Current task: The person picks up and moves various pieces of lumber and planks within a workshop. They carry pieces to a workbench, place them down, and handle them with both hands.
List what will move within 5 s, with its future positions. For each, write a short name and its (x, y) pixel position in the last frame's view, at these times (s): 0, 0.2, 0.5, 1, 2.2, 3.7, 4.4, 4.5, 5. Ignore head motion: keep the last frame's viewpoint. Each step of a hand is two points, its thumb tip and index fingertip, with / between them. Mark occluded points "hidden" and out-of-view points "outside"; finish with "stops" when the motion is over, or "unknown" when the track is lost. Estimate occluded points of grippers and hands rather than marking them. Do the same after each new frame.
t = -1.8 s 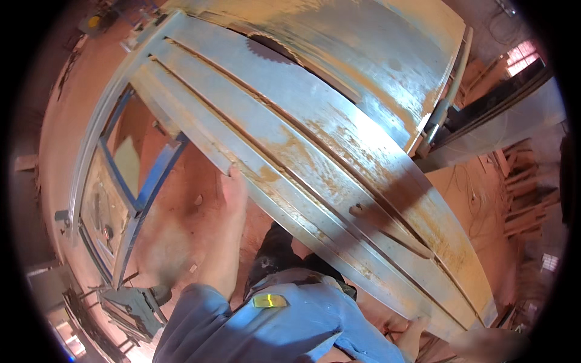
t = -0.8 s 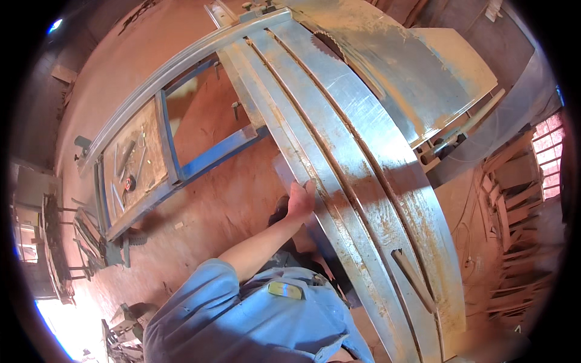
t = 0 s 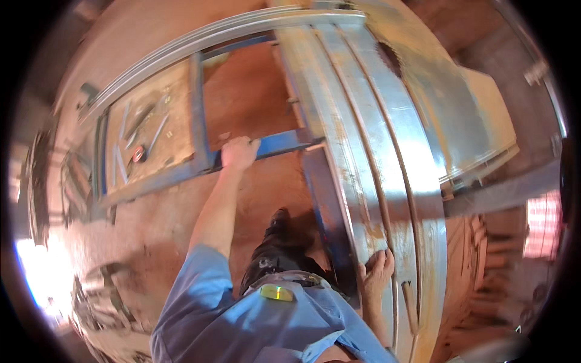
metal sliding saw table with blue frame: (374, 154) (386, 163) (382, 158) (382, 143) (297, 84) (141, 145) stops
long live-edge wooden slab: hidden hidden hidden hidden (79, 272) (86, 297) (89, 282) stops
left hand: (257, 141)/(246, 146) (252, 143)/(242, 147) (252, 144)/(243, 146) (251, 138)/(243, 139) (262, 139)/(252, 142) (154, 263)/(163, 253) (148, 261)/(153, 252) (147, 265)/(151, 255) (144, 269)/(148, 259)
right hand: (360, 263)/(382, 250) (357, 266)/(380, 252) (357, 269)/(379, 256) (357, 265)/(379, 253) (377, 258)/(393, 247) (164, 235)/(169, 228) (158, 246)/(166, 243) (157, 250)/(165, 247) (155, 253)/(165, 249)

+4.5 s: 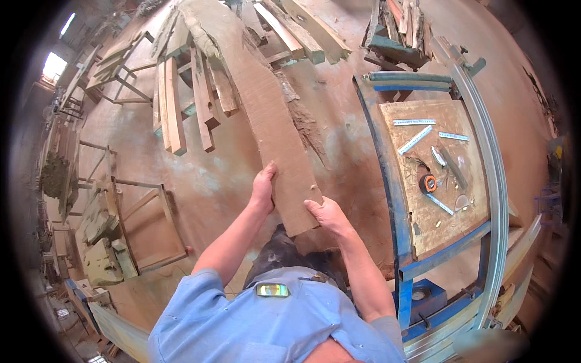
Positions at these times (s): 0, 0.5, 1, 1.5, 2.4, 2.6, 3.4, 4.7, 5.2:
long live-edge wooden slab: (247, 68) (246, 70) (311, 95) (407, 182) (400, 184) (397, 178) (398, 223) stops
orange and black tape measure: (428, 183) (428, 183) (428, 183) (428, 183) (428, 183) (428, 183) (433, 184) outside outside
left hand: (273, 163)/(284, 164) (271, 170)/(284, 170) (299, 196)/(311, 195) (374, 261)/(376, 263) (390, 282)/(386, 281) (391, 281)/(386, 281) (427, 203)/(435, 187) (361, 336)/(365, 323) (324, 192)/(325, 187)
right hand: (306, 201)/(304, 200) (309, 213)/(308, 214) (345, 243)/(347, 239) (406, 293)/(402, 282) (414, 294)/(415, 286) (416, 294)/(416, 287) (430, 226)/(433, 228) outside outside

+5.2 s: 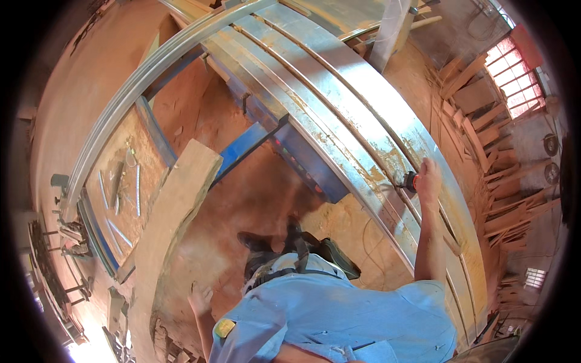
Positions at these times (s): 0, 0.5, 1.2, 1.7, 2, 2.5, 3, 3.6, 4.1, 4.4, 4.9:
long live-edge wooden slab: (153, 254) (153, 254) (153, 254) (147, 332) (142, 331) (134, 319) (130, 302) (148, 303) (158, 312) (156, 325) (147, 353)
left hand: (195, 284)/(196, 280) (208, 314)/(206, 316) (180, 334)/(189, 324) (177, 342)/(187, 334) (174, 343)/(179, 334) (172, 335)/(171, 329) (178, 354)/(179, 350) (177, 318)/(175, 314) (181, 299)/(180, 291) (186, 311)/(189, 299) outside
right hand: (421, 165)/(423, 159) (357, 156)/(358, 152) (282, 206)/(281, 197) (190, 203)/(197, 207) (176, 209)/(183, 207) (184, 221)/(183, 222) (187, 239)/(190, 238) (195, 135)/(199, 138) (215, 121)/(235, 132) (158, 171)/(170, 172) (135, 264)/(132, 257)

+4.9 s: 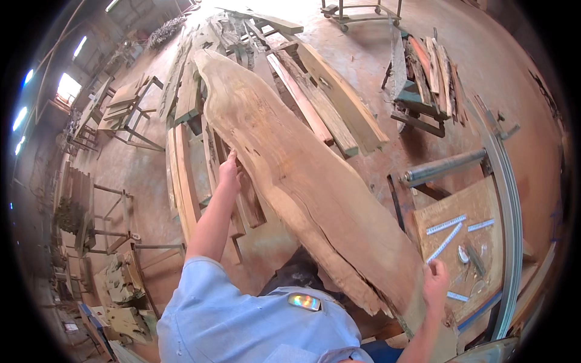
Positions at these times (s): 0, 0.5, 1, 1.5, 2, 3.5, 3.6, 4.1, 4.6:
long live-edge wooden slab: (309, 181) (295, 176) (297, 179) (298, 186) (295, 195) (362, 225) (365, 230) (385, 233) (414, 255)
left hand: (233, 150)/(236, 156) (233, 134)/(242, 136) (233, 136)/(243, 138) (234, 142)/(242, 142) (223, 137)/(232, 138) (297, 126)/(304, 129) (289, 126)/(296, 128) (321, 141)/(331, 141) (418, 195)/(420, 195)
right hand: (426, 268)/(432, 265) (380, 211)/(386, 215) (377, 209)/(379, 216) (379, 217)/(381, 220) (354, 196)/(365, 201) (390, 208)/(403, 217) (401, 215)/(411, 225) (465, 257)/(464, 262) (479, 299)/(474, 305)

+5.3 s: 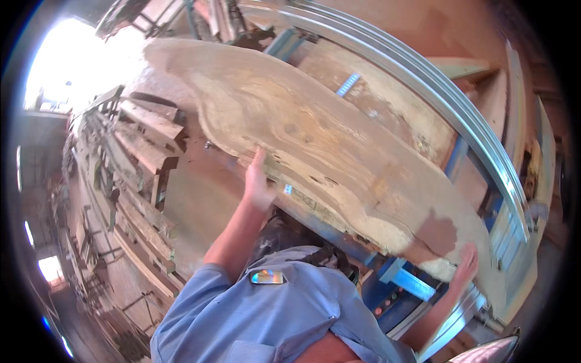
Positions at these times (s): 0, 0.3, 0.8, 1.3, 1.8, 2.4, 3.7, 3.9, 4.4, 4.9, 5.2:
long live-edge wooden slab: (350, 163) (357, 163) (474, 234) stops
orange and black tape measure: outside outside outside outside (396, 362) (419, 336) (446, 315) (450, 313) (469, 307) (472, 282) (473, 276)
left hand: (259, 148)/(269, 145) (260, 151)/(271, 148) (304, 227)/(310, 224) (333, 224)/(334, 216) (403, 300)/(403, 288) (418, 329)/(419, 324) (435, 316)/(451, 296) (437, 305)/(448, 288) (400, 210)/(388, 206) (462, 250)/(455, 246) (468, 252)/(462, 246)
right hand: (469, 248)/(469, 241) (422, 283)/(423, 279) (358, 318)/(356, 316) (389, 353)/(390, 353) (391, 361)/(402, 361) (416, 343)/(424, 339) (440, 315)/(433, 315) (448, 317)/(444, 318) (483, 316)/(481, 316) (495, 294)/(493, 297) (493, 294)/(492, 294)

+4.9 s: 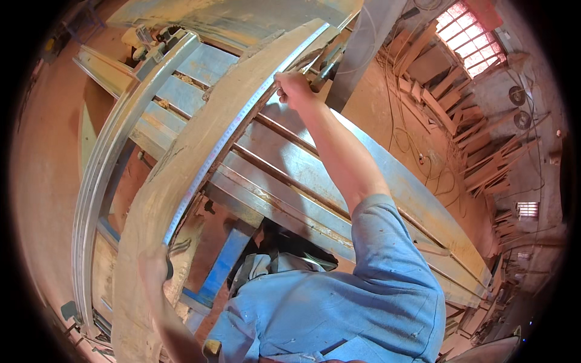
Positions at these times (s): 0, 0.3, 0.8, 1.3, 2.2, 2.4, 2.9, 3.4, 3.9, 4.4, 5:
orange and black tape measure: (165, 261) (166, 246) (154, 232) (154, 232) (155, 231) (155, 230) (155, 231) (160, 235) (160, 235) (165, 243) (232, 265)
small piece of yellow chalk: hidden hidden hidden (217, 135) (201, 143) (201, 146) (198, 151) (194, 147) (191, 145) (204, 159) (297, 184)
left hand: (161, 249)/(161, 254) (164, 231)/(164, 237) (158, 223)/(158, 230) (157, 223)/(158, 229) (158, 225)/(161, 231) (158, 224)/(160, 231) (160, 225)/(161, 231) (166, 231)/(166, 236) (167, 231)/(167, 235) (174, 238)/(174, 244) (243, 251)/(242, 255)
right hand: (274, 79)/(279, 81) (276, 82)/(277, 83) (283, 114)/(279, 115) (217, 139)/(217, 138) (199, 142)/(201, 140) (198, 146)/(201, 143) (195, 149)/(197, 148) (193, 146)/(195, 145) (189, 144)/(191, 144) (204, 155)/(208, 154) (294, 191)/(289, 190)

